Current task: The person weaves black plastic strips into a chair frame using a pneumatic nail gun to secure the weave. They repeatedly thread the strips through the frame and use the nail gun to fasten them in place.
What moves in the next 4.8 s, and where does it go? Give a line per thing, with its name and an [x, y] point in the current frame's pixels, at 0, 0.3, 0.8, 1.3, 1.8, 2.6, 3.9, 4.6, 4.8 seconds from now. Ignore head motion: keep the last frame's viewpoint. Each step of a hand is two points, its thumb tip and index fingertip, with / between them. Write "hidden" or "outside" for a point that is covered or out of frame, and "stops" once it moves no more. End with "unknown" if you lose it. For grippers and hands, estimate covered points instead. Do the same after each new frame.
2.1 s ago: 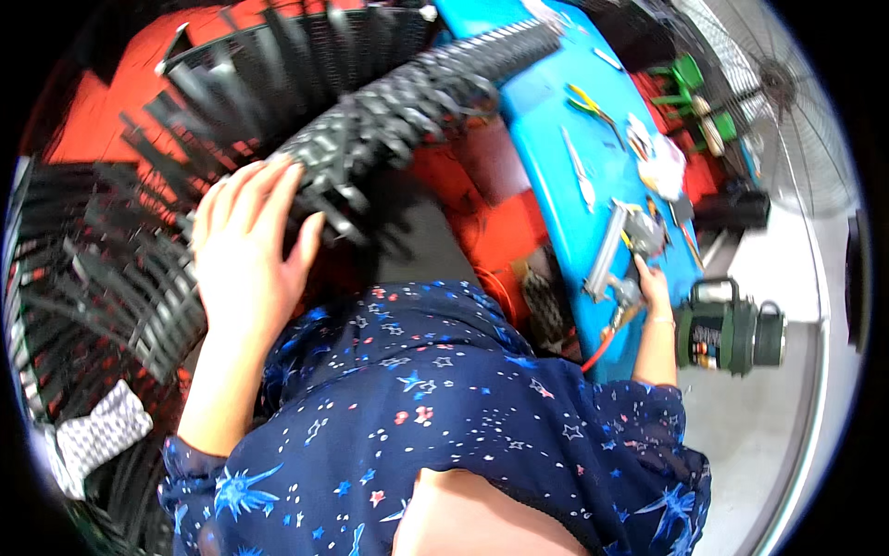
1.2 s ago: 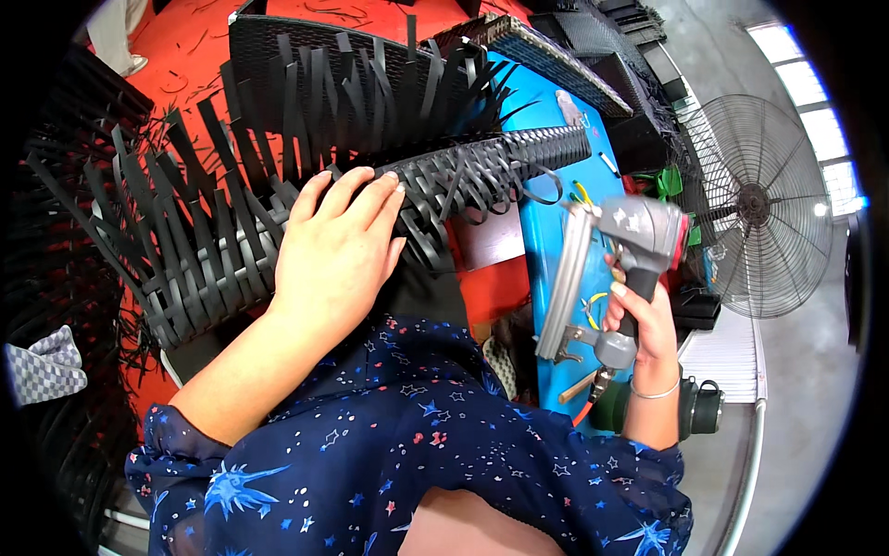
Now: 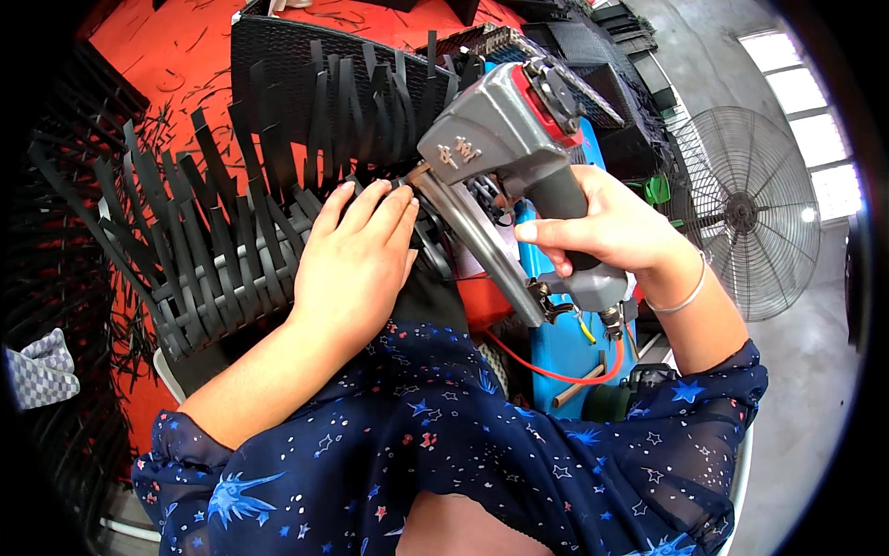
grey pneumatic nail gun: [511, 170] [513, 167] [511, 168] [506, 170] [509, 170] [573, 303] [579, 294] [559, 286] [553, 284]
black woven chair frame: [389, 202] [388, 197] [388, 194] [385, 193] [383, 192] [362, 187] [357, 175] [359, 170] [358, 167]
right hand: [519, 239]/[510, 216] [516, 235]/[509, 217] [514, 233]/[521, 228] [510, 238]/[512, 229] [505, 228]/[493, 212] [576, 307]/[564, 296] [587, 303]/[570, 285] [557, 298]/[546, 280] [552, 299]/[541, 279]

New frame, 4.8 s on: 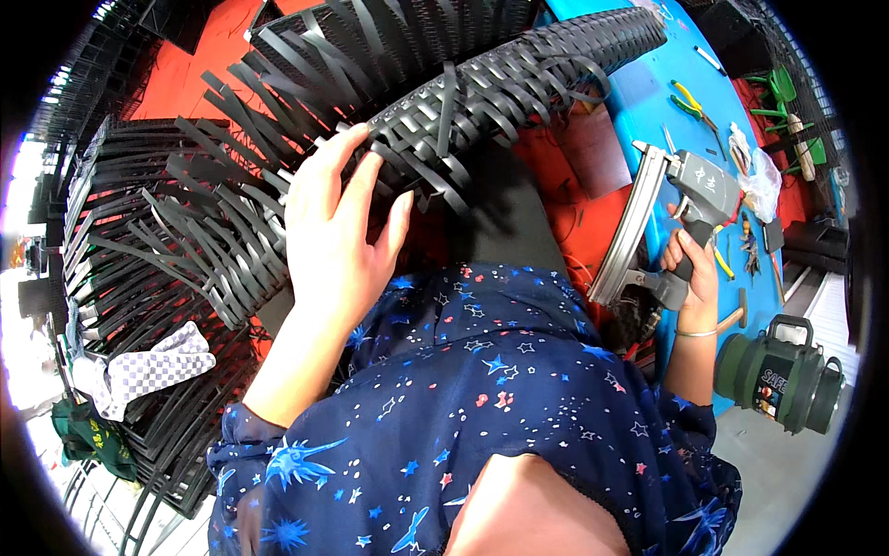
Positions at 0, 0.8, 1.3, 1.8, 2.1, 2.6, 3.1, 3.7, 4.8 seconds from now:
grey pneumatic nail gun: [681, 211] [672, 237] [724, 219] [717, 218] stops
black woven chair frame: [396, 132] [436, 147] [397, 148] [390, 162] [376, 167] [385, 155] [379, 155] [393, 142] [400, 147]
black plastic strip: hidden hidden [377, 161] [377, 161] [364, 157] [408, 215] [390, 177] [379, 175] [366, 193]
left hand: [394, 201]/[373, 156] [364, 213]/[362, 172] [375, 217]/[364, 178] [376, 214]/[360, 175] [374, 226]/[372, 190] [402, 242]/[405, 221] [388, 248]/[398, 236] [335, 184]/[327, 164] [328, 204]/[330, 188]
right hand: [682, 230]/[669, 205] [672, 239]/[663, 234] [727, 224]/[729, 247] [558, 163]/[551, 149] [411, 172]/[402, 145] [447, 229]/[454, 219] [443, 214]/[453, 210] [444, 228]/[441, 210] [423, 242]/[424, 229]

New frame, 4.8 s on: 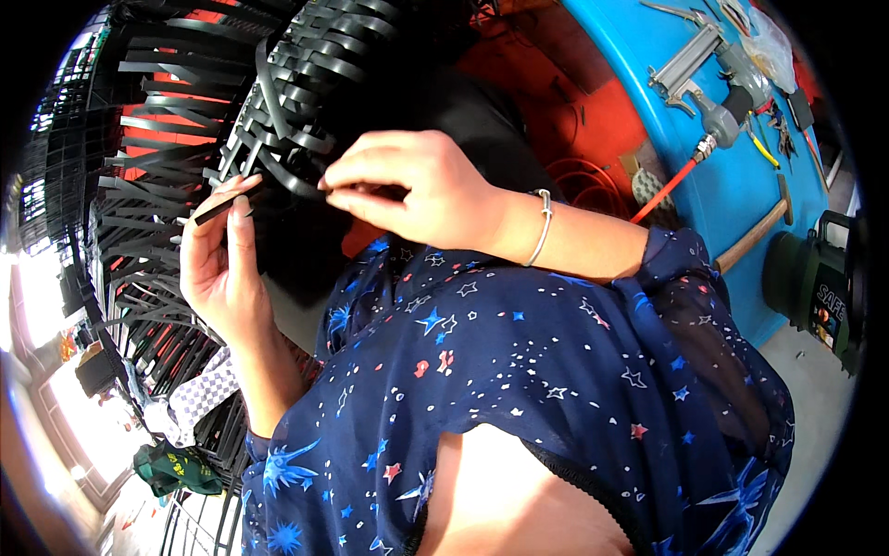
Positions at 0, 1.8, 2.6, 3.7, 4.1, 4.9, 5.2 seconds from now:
black woven chair frame: [264, 132] [264, 132] [264, 132] [299, 118] [318, 97] [288, 123] [288, 130]
black plastic strip: [271, 178] [298, 137] [271, 120] [308, 119] [308, 130] [294, 126] [294, 128]
left hand: [240, 205]/[236, 191] [238, 132]/[242, 140] [244, 114]/[252, 115] [294, 139]/[276, 131] [303, 135]/[282, 129] [279, 137]/[272, 125] [274, 134]/[268, 122]
right hand: [336, 203]/[331, 190] [349, 157]/[375, 160] [293, 139]/[300, 117] [343, 139]/[337, 131] [321, 147]/[322, 138] [322, 138]/[311, 130] [320, 135]/[311, 130]

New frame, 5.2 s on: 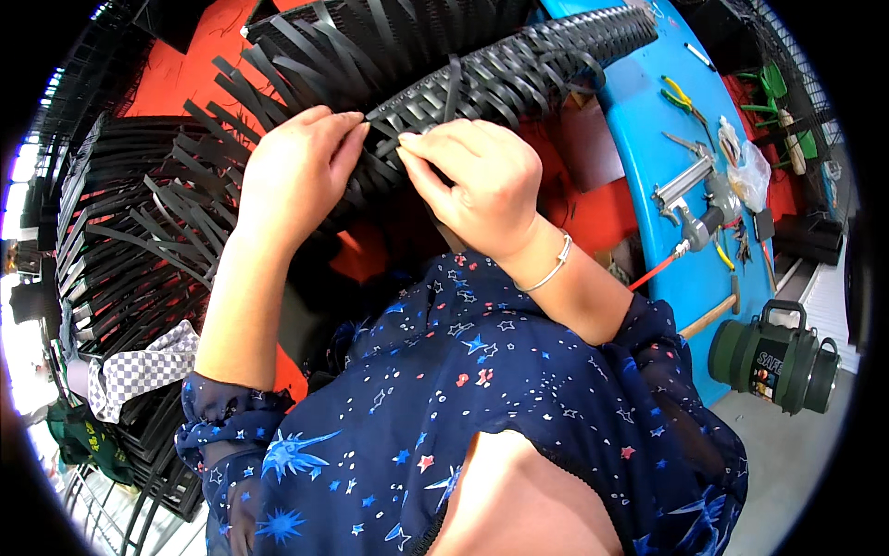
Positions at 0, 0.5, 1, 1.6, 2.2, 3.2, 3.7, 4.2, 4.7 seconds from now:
right hand: [412, 152]/[412, 145] [409, 147]/[414, 144] [398, 147]/[413, 153] [396, 149]/[411, 155] [394, 150]/[402, 149] [494, 170]/[499, 154] [712, 231]/[707, 231] [725, 222]/[713, 230] [719, 200]/[708, 206]

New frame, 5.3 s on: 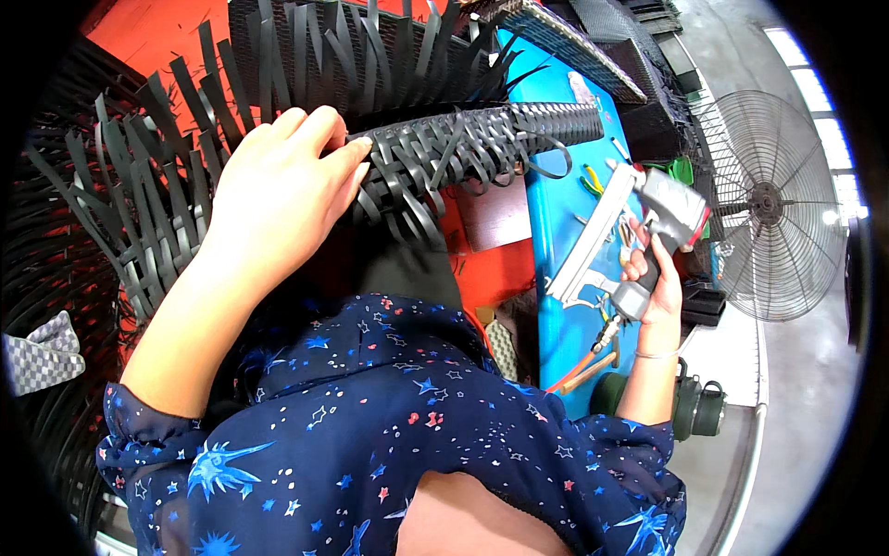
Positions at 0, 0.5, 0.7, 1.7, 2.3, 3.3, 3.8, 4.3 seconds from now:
grey pneumatic nail gun: [642, 229] [554, 131] [533, 135] [538, 135] [545, 137] [606, 237] [588, 311] [593, 305]
black woven chair frame: [382, 160] [407, 177] [406, 175] [401, 169] [398, 166] [367, 158] [320, 159] [321, 158]
left hand: [349, 171]/[354, 146] [390, 178]/[396, 153] [394, 175]/[397, 150] [387, 170]/[392, 148] [380, 169]/[385, 149] [334, 169]/[341, 138] [284, 212]/[296, 169] [281, 207]/[295, 179]
right hand: [655, 235]/[631, 223] [558, 200]/[548, 174] [542, 200]/[527, 169] [521, 198]/[522, 183] [511, 186]/[507, 183] [579, 249]/[563, 226] [598, 315]/[581, 311] [612, 304]/[625, 320]

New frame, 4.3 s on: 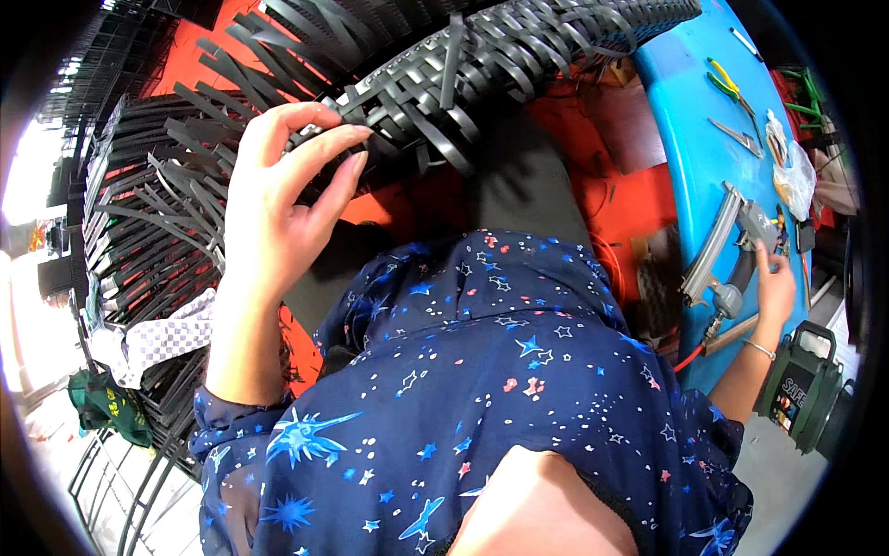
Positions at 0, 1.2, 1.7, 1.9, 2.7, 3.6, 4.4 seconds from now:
black woven chair frame: [382, 100] [386, 93] [397, 93] [416, 91] [397, 82] [403, 89] [373, 78]
black plastic strip: hidden [398, 152] [415, 129] [417, 126] [367, 76] [467, 139] [421, 169]
left hand: [354, 163]/[357, 131] [416, 173]/[405, 140] [423, 148]/[424, 139] [428, 146]/[425, 143] [341, 74]/[361, 132] [398, 118]/[384, 114] [388, 132]/[350, 110]
right hand: [759, 244]/[770, 265] [488, 243]/[492, 232] [533, 152]/[530, 147] outside [428, 24]/[445, 29] [449, 180]/[423, 153] [435, 224]/[422, 201]

